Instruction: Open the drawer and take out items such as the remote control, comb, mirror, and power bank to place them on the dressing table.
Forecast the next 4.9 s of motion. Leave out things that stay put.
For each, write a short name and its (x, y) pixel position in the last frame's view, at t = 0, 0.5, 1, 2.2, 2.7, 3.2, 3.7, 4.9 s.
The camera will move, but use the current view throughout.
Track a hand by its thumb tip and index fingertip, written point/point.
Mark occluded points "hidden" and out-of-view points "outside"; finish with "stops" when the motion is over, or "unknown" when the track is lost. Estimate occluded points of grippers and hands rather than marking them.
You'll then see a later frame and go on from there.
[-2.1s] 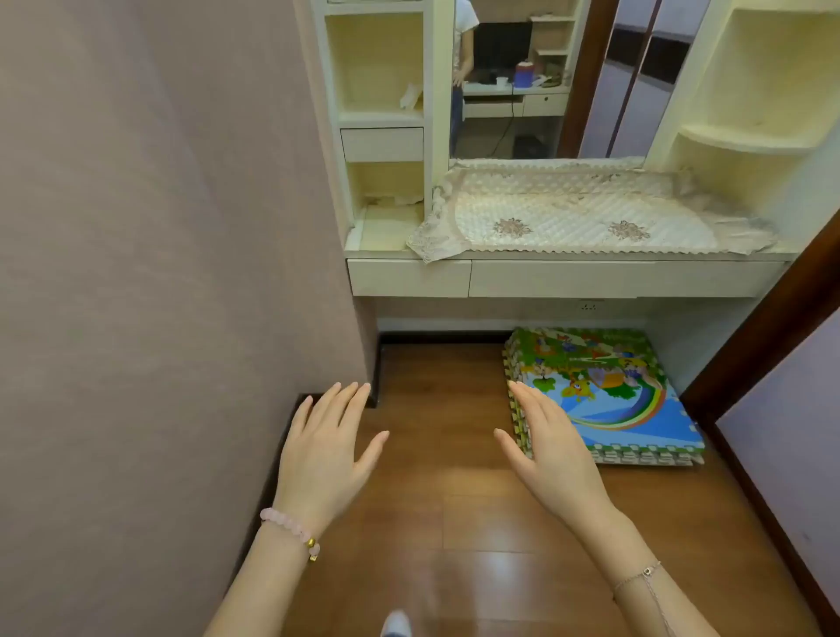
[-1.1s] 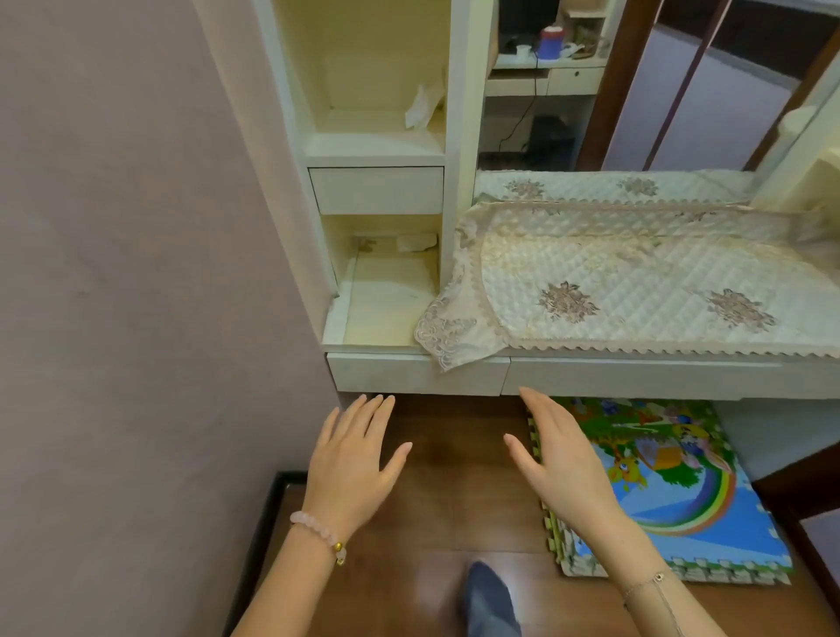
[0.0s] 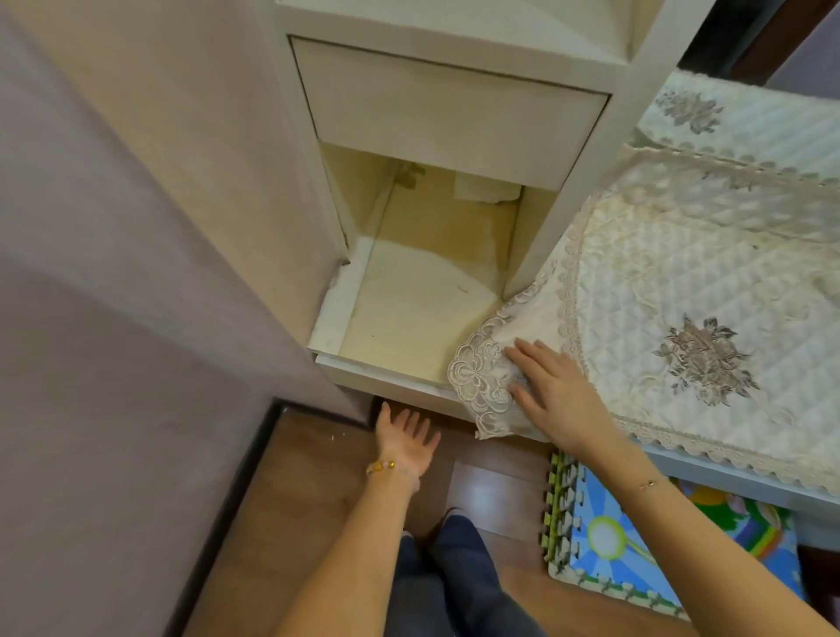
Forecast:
small cream drawer with wooden bottom: (394, 387) (409, 392) (427, 443) (410, 513) stops
red and white remote control: hidden hidden (359, 435) (359, 435) (359, 435) (359, 435) (359, 435) (371, 463)
cream comb: hidden hidden (390, 451) (390, 451) (390, 451) (390, 451) (390, 451) (422, 459)
left hand: (394, 400)/(413, 408) (395, 406)/(423, 406) (367, 497)/(399, 496) (334, 603)/(336, 565) (360, 560)/(343, 492) (393, 490)/(375, 437) (376, 471)/(360, 420) (380, 486)/(362, 443)
right hand: (510, 383)/(507, 348) (514, 388)/(510, 351) (513, 396)/(515, 354) (488, 546)/(505, 487) (485, 580)/(507, 520) (469, 518)/(481, 467) (439, 489)/(454, 452) (414, 465)/(430, 460)

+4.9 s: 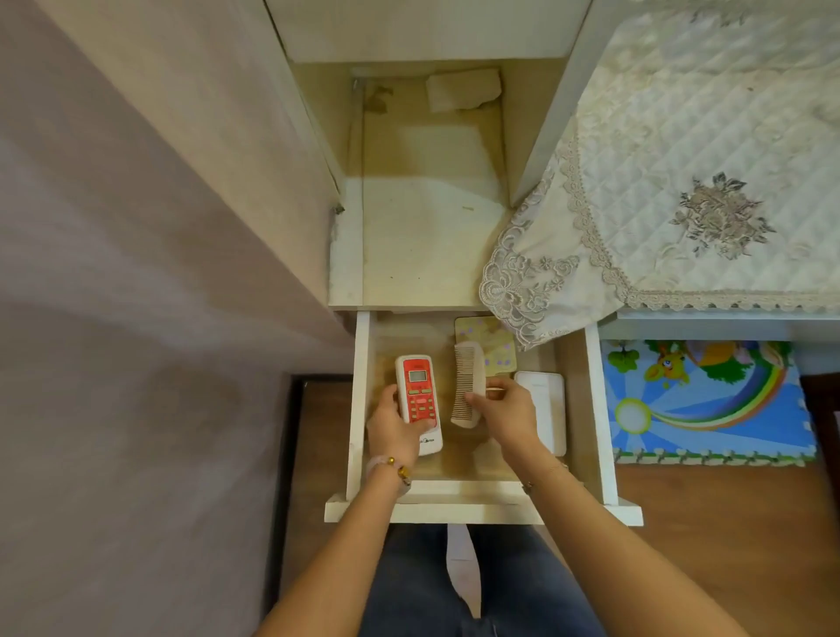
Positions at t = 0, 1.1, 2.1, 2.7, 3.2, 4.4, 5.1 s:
red and white remote control: (419, 402) (529, 320) (596, 199) stops
cream comb: (469, 384) (631, 333) (666, 208) stops
yellow hand mirror: (490, 349) (490, 349) (490, 349) (490, 349) (490, 349) (469, 347) (463, 354)
white power bank: (542, 412) (542, 412) (542, 412) (542, 412) (542, 412) (527, 402) (522, 416)
left hand: (436, 418)/(405, 385) (538, 349)/(514, 302) (603, 207)/(579, 193) (539, 302)/(508, 266) (440, 425)/(419, 388) (459, 391)/(449, 381) (446, 400)/(443, 389)
right hand: (462, 391)/(476, 382) (639, 349)/(639, 334) (689, 213)/(689, 207) (643, 303)/(662, 264) (539, 435)/(558, 391) (507, 435)/(552, 389) (522, 413)/(539, 402)

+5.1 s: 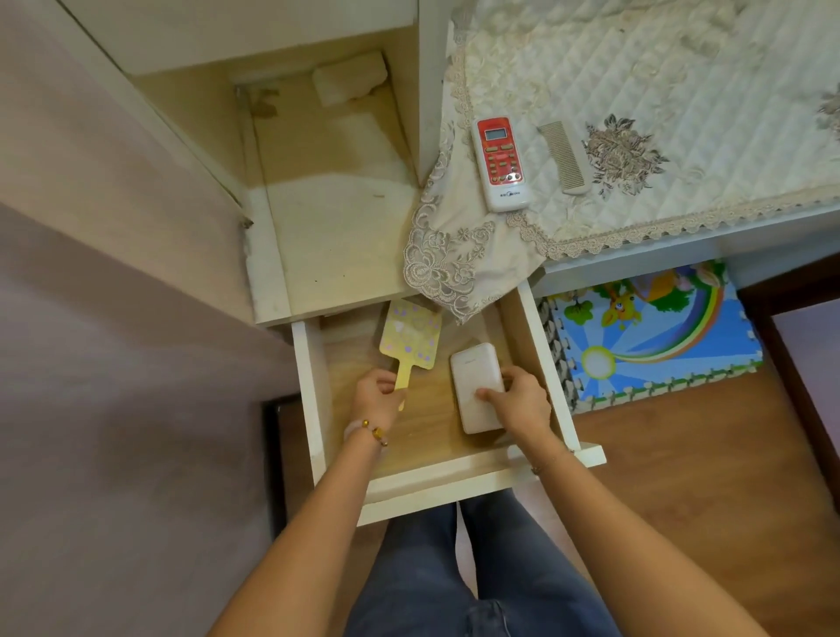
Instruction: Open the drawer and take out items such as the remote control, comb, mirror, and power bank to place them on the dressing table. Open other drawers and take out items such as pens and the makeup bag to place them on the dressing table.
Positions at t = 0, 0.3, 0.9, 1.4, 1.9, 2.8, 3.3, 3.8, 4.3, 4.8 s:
yellow hand mirror: (409, 341) (407, 357) (489, 332) (646, 241) (642, 123) (626, 128) stops
white power bank: (479, 387) (508, 389) (612, 345) (733, 259) (714, 152) (705, 134) stops
left hand: (404, 390)/(399, 380) (409, 407)/(402, 396) (499, 396)/(486, 381) (660, 301)/(642, 291) (657, 172)/(637, 168) (643, 165)/(620, 151) (691, 204)/(644, 177) (745, 254)/(689, 225) (748, 272)/(694, 247) (686, 243)/(674, 206)
right hand: (478, 385)/(493, 370) (512, 388)/(521, 375) (622, 345)/(627, 330) (754, 257)/(739, 241) (730, 150)/(724, 144) (731, 134)/(744, 107) (799, 184)/(815, 141) outside (832, 257)/(830, 221) (710, 271)/(674, 275)

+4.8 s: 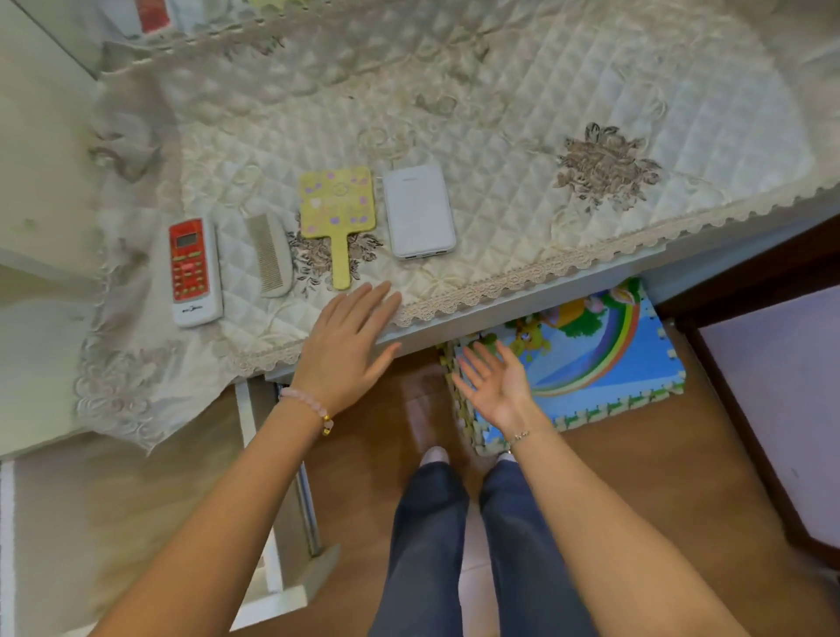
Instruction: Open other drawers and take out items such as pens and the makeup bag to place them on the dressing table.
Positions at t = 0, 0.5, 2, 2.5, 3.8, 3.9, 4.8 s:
wide cream drawer: (472, 322) (461, 327) (498, 431) stops
black pen: hidden hidden (397, 570) (397, 570) (443, 410) (445, 409) (490, 197)
thin silver pen: hidden hidden (525, 466) (525, 466) (521, 383) (521, 384) (563, 193)
left hand: (398, 338)/(394, 293) (377, 338)/(388, 296) (375, 514)/(362, 458) (379, 565)/(358, 496) (445, 424)/(441, 428) (448, 424)/(445, 427) (492, 201)/(486, 209)
right hand: (491, 342)/(470, 342) (466, 339)/(441, 336) (519, 602)/(520, 558) (541, 537)/(562, 466) (530, 391)/(532, 390) (530, 397)/(531, 395) (564, 192)/(560, 192)

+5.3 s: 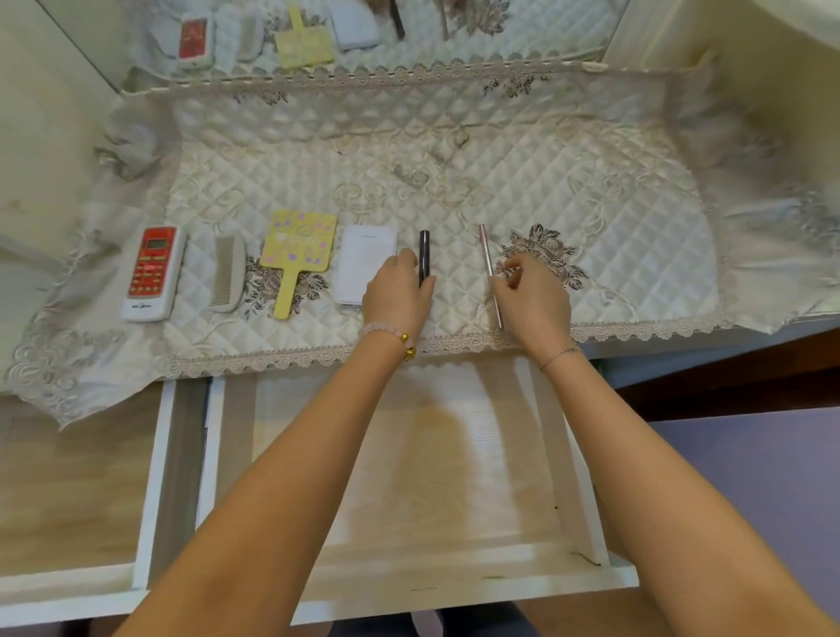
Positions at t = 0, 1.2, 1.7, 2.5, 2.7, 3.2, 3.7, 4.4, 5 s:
small cream drawer with wooden bottom: (688, 344) (688, 344) (688, 344) (688, 344) (688, 344) (687, 345) (686, 377) (718, 435) (719, 450)
left hand: (429, 269)/(413, 266) (487, 481)/(476, 410) (685, 529)/(644, 451) (697, 342)/(677, 298) (673, 324)/(663, 287) (658, 324)/(661, 288) (655, 325)/(649, 295) (633, 365)/(644, 326) (695, 470)/(674, 419)
right hand: (496, 277)/(505, 265) (621, 507)/(675, 459) (810, 562)/outside (756, 415)/(764, 393) (704, 375)/(678, 371) (672, 352)/(637, 347) (691, 416)/(647, 409) (739, 529)/(683, 514) (831, 590)/(838, 562)

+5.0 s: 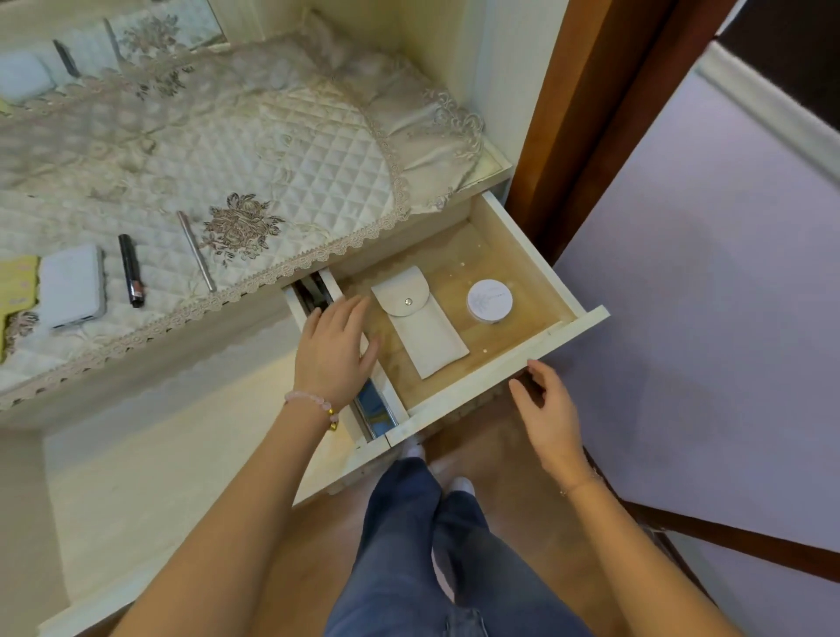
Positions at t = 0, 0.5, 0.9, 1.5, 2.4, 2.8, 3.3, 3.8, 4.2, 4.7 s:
cream makeup pouch with snap: (420, 320) (420, 320) (420, 320) (420, 320) (415, 353) (388, 341) (361, 331) (340, 319) (278, 251) (279, 249)
round white jar: (490, 301) (490, 301) (490, 301) (490, 301) (485, 308) (429, 245) (375, 189) (369, 198) (337, 180) (335, 182)
left hand: (378, 334)/(363, 303) (397, 377)/(374, 342) (388, 332)/(366, 307) (427, 322)/(395, 303) (427, 332)/(403, 329) (379, 316)/(359, 306) (313, 297)/(307, 282) (305, 308)/(293, 298) (248, 241)/(234, 229) (247, 237)/(242, 229)
right hand: (514, 380)/(523, 358) (508, 351)/(528, 297) (468, 298)/(480, 250) (475, 297)/(475, 260) (484, 304)/(479, 286) (432, 237)/(429, 223) (381, 181)/(380, 172) (373, 191)/(377, 181) (347, 175)/(351, 166) (346, 172)/(352, 172)

